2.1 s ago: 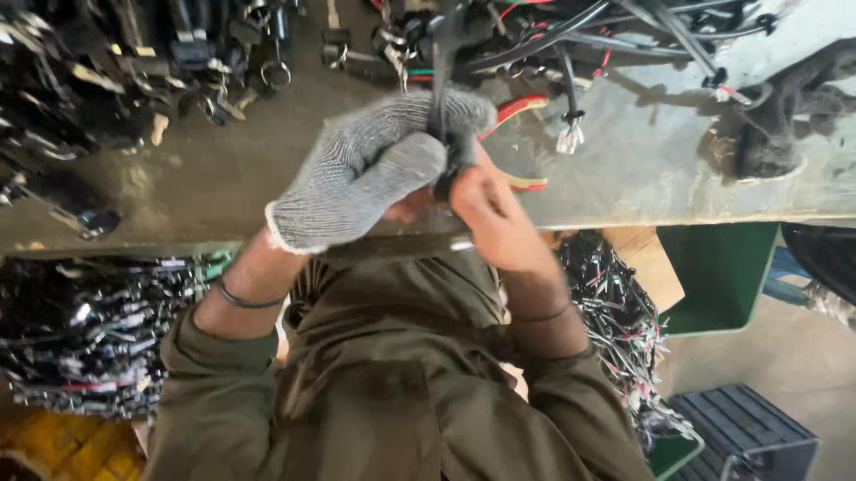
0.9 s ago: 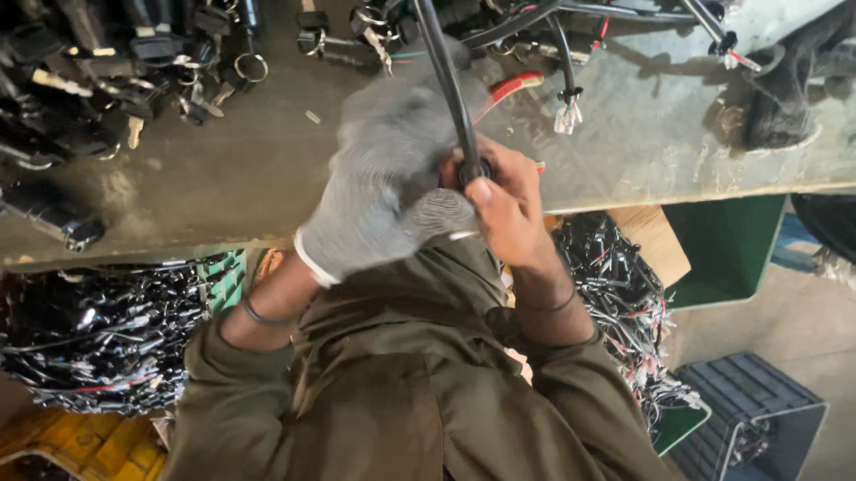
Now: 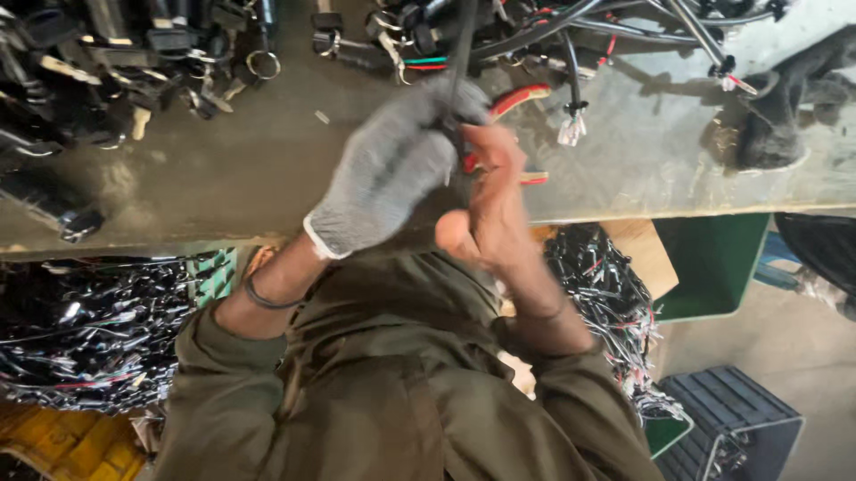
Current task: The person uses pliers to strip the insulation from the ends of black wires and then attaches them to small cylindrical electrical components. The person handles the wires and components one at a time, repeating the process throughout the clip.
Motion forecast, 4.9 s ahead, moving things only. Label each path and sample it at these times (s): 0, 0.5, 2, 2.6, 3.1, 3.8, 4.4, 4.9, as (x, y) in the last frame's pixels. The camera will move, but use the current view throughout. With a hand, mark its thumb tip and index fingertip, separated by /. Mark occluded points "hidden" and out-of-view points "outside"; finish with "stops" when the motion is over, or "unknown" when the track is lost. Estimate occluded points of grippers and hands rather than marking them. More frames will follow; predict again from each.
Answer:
red and yellow needle-nose pliers: (503, 110) (572, 153) (470, 192) (465, 145) (499, 132) stops
black key switch with cable: (452, 123) (458, 179) (442, 186) (369, 138) hidden hidden hidden hidden
black key switch with cable: hidden hidden hidden hidden hidden (398, 176) (403, 118) (529, 265)
left hand: (443, 148)/(456, 99) (446, 198)/(477, 165) (431, 216)/(443, 131) (378, 137)/(351, 84) (411, 73)/outside (457, 170)/(475, 159) (417, 169)/(443, 130) (535, 290)/(531, 256)
right hand: (459, 196)/(489, 124) (565, 168)/(534, 123) (450, 182)/(463, 165) (433, 159)/(470, 117) (616, 9)/(614, 6) (450, 205)/(448, 174) (440, 179)/(461, 156) outside

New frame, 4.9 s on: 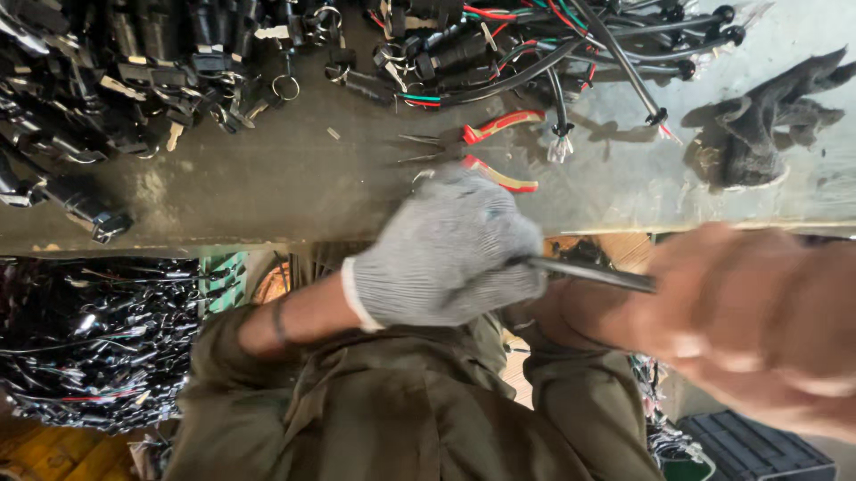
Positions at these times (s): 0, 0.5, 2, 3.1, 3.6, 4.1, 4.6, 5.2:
red and yellow needle-nose pliers: (475, 147) (475, 147) (475, 147) (475, 147) (506, 153) (481, 180) (473, 187) (471, 202)
black key switch with cable: (524, 265) (445, 150) (457, 181) (462, 174) (434, 165) (448, 201) (425, 195) (448, 186)
left hand: (531, 290)/(526, 256) (437, 137)/(430, 100) (439, 191)/(436, 166) (456, 199)/(464, 163) (430, 184)/(449, 154) (435, 211)/(455, 154) (446, 216)/(425, 136) (431, 207)/(439, 151)
right hand: (848, 319)/outside (444, 193)/(448, 152) (460, 198)/(452, 163) (466, 179)/(482, 148) (481, 175)/(513, 143) (458, 172)/(478, 152) (457, 201)/(470, 160) (446, 210)/(464, 181)

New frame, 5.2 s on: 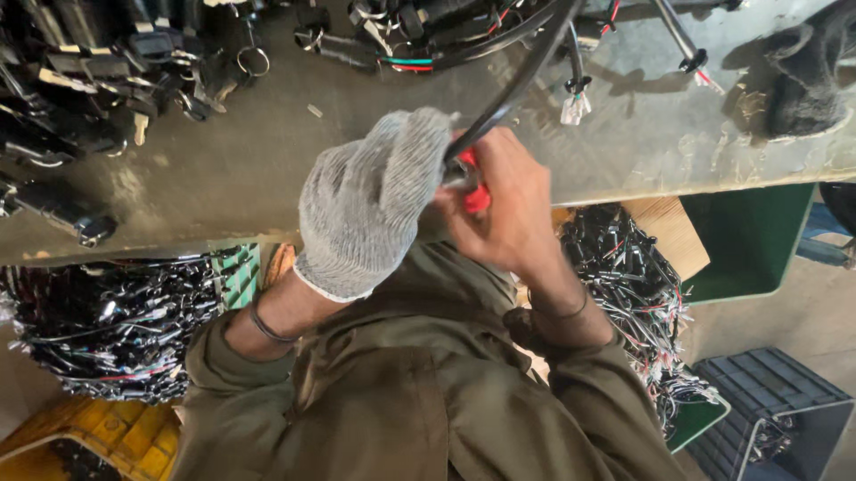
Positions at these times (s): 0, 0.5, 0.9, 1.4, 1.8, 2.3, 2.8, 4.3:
red and yellow needle-nose pliers: (471, 182) (480, 174) (477, 119) stops
black key switch with cable: (444, 160) (436, 196) hidden hidden hidden hidden hidden hidden
black key switch with cable: (364, 56) (364, 56) (364, 56) (373, 100) (328, 188) (350, 253) (394, 161) (434, 149)
left hand: (428, 184)/(431, 122) (434, 232)/(437, 145) unknown
right hand: (446, 184)/(464, 150) (424, 154)/(461, 131) (484, 90)/(493, 40) outside (469, 90)/(473, 48) (405, 250)/(373, 169) (413, 188)/(413, 143) (445, 178)/(457, 113)

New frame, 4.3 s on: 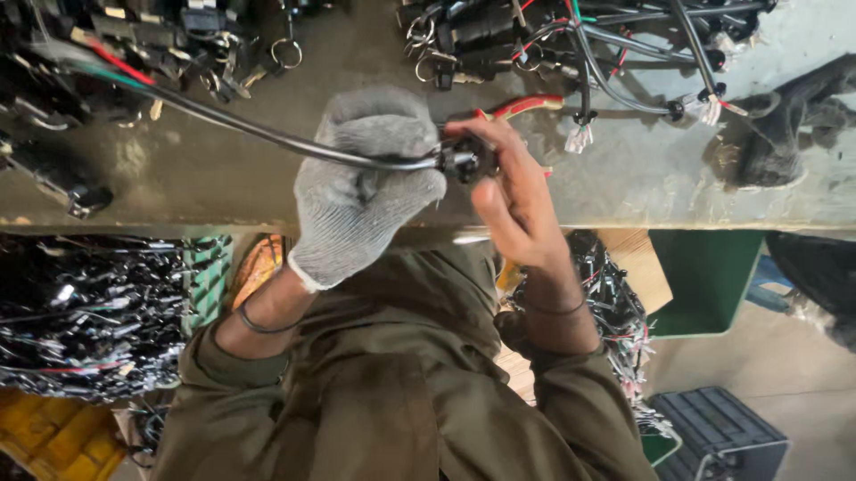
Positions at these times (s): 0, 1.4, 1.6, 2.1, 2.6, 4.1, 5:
red and yellow needle-nose pliers: (511, 118) (511, 118) (511, 118) (511, 118) (566, 183) (474, 202) (475, 140)
black key switch with cable: (457, 159) (458, 190) (457, 255) (413, 133) (462, 193) (455, 182) hidden
left hand: (438, 191)/(416, 142) (462, 229)/(487, 176) (455, 272)/(476, 237) (427, 143)/(442, 104) (449, 194)/(473, 169) (425, 198)/(432, 145) (354, 147)/(318, 89)
right hand: (461, 187)/(478, 130) (462, 209)/(429, 169) (465, 263)/(425, 195) (426, 210)/(479, 124) (483, 185)/(495, 142) (453, 209)/(467, 172) (435, 167)/(483, 114)

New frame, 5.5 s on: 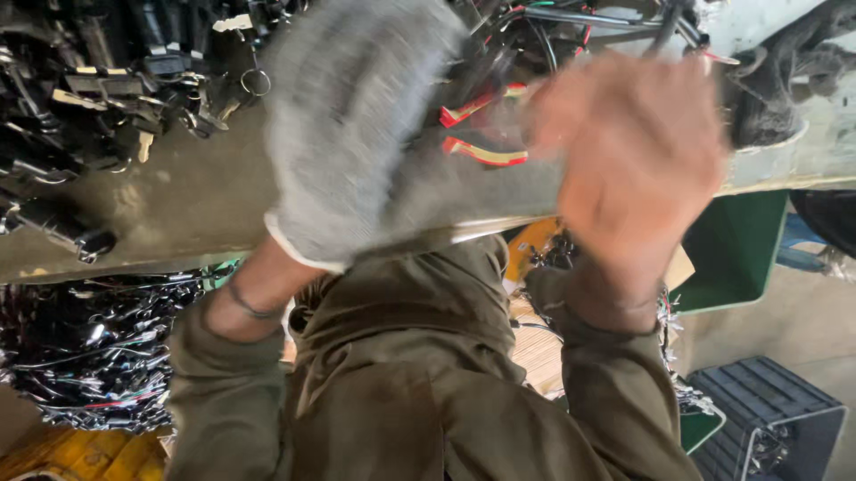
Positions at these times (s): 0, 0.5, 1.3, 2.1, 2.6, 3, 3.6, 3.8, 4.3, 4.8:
black key switch with cable: (448, 67) (402, 185) (493, 214) (439, 157) (446, 160) (448, 175) (456, 163) (444, 158) (396, 209) (358, 141)
left hand: (446, 148)/(424, 60) (402, 148)/(424, 126) (476, 227)/(491, 204) (421, 165)/(413, 134) (409, 169)/(408, 143) (427, 200)/(414, 154) (438, 190)/(434, 152) (436, 208)/(443, 159) (399, 211)/(405, 208) (349, 130)/(369, 90)
right hand: (572, 118)/(581, 111) (519, 183)/(462, 154) (535, 198)/(503, 164) (435, 175)/(434, 112) (457, 183)/(445, 138) (447, 184)/(442, 142) (449, 168)/(428, 172) (441, 175)/(417, 162) (410, 220)/(394, 194) (417, 167)/(464, 87)

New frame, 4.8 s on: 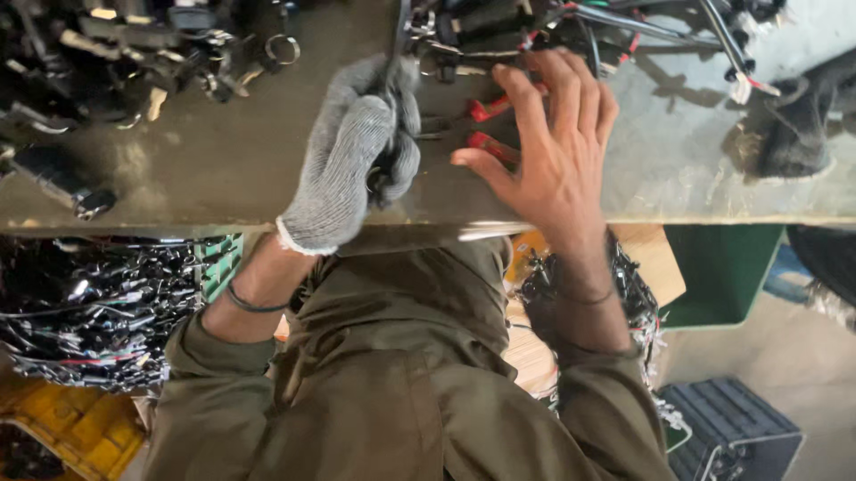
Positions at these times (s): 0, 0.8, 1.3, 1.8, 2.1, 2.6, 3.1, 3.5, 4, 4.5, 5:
red and yellow needle-nose pliers: (481, 126) (496, 176) (482, 179) (484, 193) (480, 184) (465, 151) (499, 120) stops
black key switch with cable: (388, 127) (454, 198) (436, 193) (456, 177) (444, 201) (425, 148) hidden hidden hidden hidden hidden
black key switch with cable: hidden hidden hidden hidden hidden hidden hidden (513, 132) (483, 187) (419, 179) (536, 306)
left hand: (381, 114)/(404, 73) (443, 223)/(444, 150) (457, 211)/(433, 123) (444, 197)/(449, 144) (456, 236)/(462, 144) (433, 173)/(415, 107) (356, 90)/outside (534, 173)/(545, 120) (463, 208)/(483, 183) (394, 170)/(396, 157) (521, 288)/(533, 278)
right hand: (443, 160)/(504, 83) (446, 157)/(496, 152) (459, 178)/(477, 156) (468, 193)/(477, 163) (446, 182)/(478, 163) (438, 151)/(475, 120) unknown

